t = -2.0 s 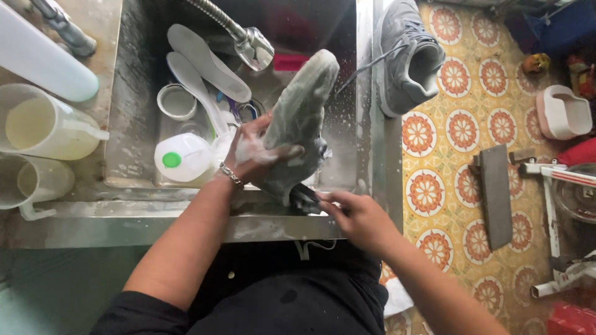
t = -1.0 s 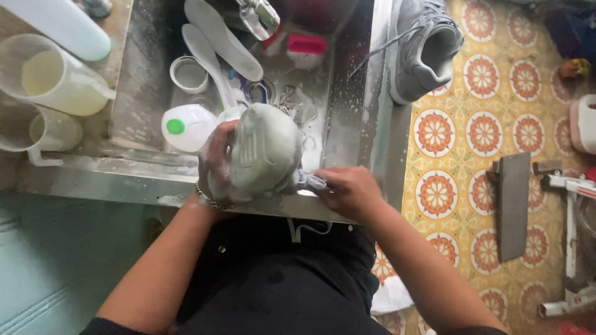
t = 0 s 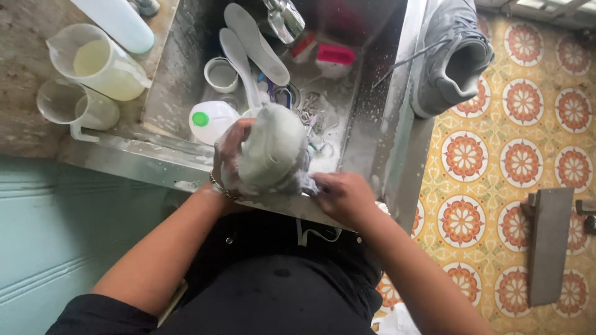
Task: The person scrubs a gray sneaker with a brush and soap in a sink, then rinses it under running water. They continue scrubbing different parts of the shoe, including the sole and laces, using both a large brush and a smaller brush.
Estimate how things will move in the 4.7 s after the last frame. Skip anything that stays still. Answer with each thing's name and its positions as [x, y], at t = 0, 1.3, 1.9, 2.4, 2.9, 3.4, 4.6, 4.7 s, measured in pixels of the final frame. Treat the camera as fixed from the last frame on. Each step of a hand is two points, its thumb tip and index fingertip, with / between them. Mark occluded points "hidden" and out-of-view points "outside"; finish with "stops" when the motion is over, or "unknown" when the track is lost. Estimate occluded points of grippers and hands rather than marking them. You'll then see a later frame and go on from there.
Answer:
soapy gray sneaker: [273, 152] [269, 145] [297, 186] [273, 200] [304, 200] [304, 210] [315, 224] [314, 226]
black long-handled brush: hidden hidden hidden hidden [381, 168] [414, 143] [348, 103] [329, 117]
left hand: [273, 146]/[254, 123] [267, 179]/[253, 124] [269, 182]/[280, 165] [290, 130]/[292, 109] [271, 95]/[306, 124] [321, 112]/[327, 127] [330, 107]/[320, 121] [334, 120]/[323, 125]
right hand: [315, 191]/[314, 184] [316, 184]/[315, 183] [332, 162]/[330, 154] [318, 183]/[302, 168] [397, 196]/[404, 172] [484, 116]/[472, 99] [381, 57]/[367, 63] [367, 62]/[353, 69]

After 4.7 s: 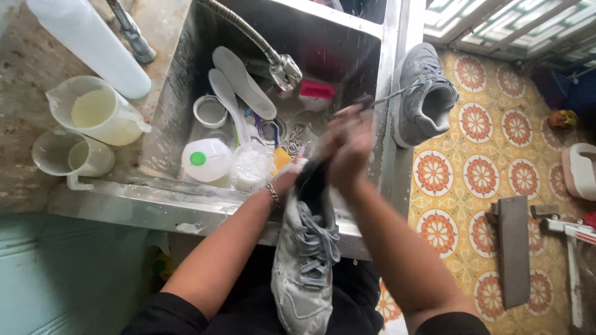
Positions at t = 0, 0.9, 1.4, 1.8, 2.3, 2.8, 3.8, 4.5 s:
soapy gray sneaker: [305, 256] [302, 257] [301, 260] [303, 259] [298, 259] [282, 249] [270, 244] [263, 244]
black long-handled brush: [326, 158] [333, 155] [340, 147] [338, 151] [328, 155] [325, 130] [312, 108] [312, 108]
small green scrub brush: hidden hidden hidden hidden hidden hidden [315, 139] [250, 158]
left hand: [319, 151]/[309, 156] [317, 181]/[317, 180] [289, 204]/[295, 201] [303, 175]/[311, 170] [299, 173]/[310, 167] [255, 147]/[298, 169] [272, 164]/[268, 178] [232, 149]/[262, 161]
right hand: [356, 109]/[343, 114] [357, 108]/[348, 114] [362, 105]/[352, 112] [368, 105]/[356, 110] [353, 113]/[350, 113] [310, 139]/[329, 136] [307, 154]/[315, 147] [253, 162]/[245, 147]

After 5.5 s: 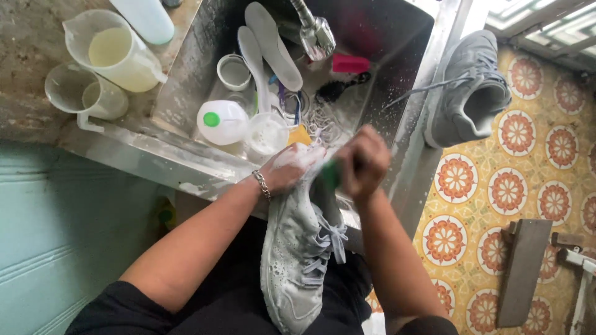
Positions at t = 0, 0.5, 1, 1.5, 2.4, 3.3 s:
soapy gray sneaker: [298, 249] [295, 250] [288, 249] [290, 246] [294, 242] [275, 237]
small green scrub brush: [330, 174] [323, 204] [314, 211] [317, 203] [327, 187] [334, 161]
left hand: [313, 169]/[321, 163] [298, 178]/[302, 171] [292, 142]/[307, 152] [299, 176]/[304, 167] [299, 172]/[311, 162] [261, 163]/[271, 147]
right hand: [335, 156]/[338, 167] [328, 176]/[334, 182] [319, 179]/[330, 186] [334, 168]/[343, 181] [333, 164]/[343, 177] [331, 146]/[337, 147]

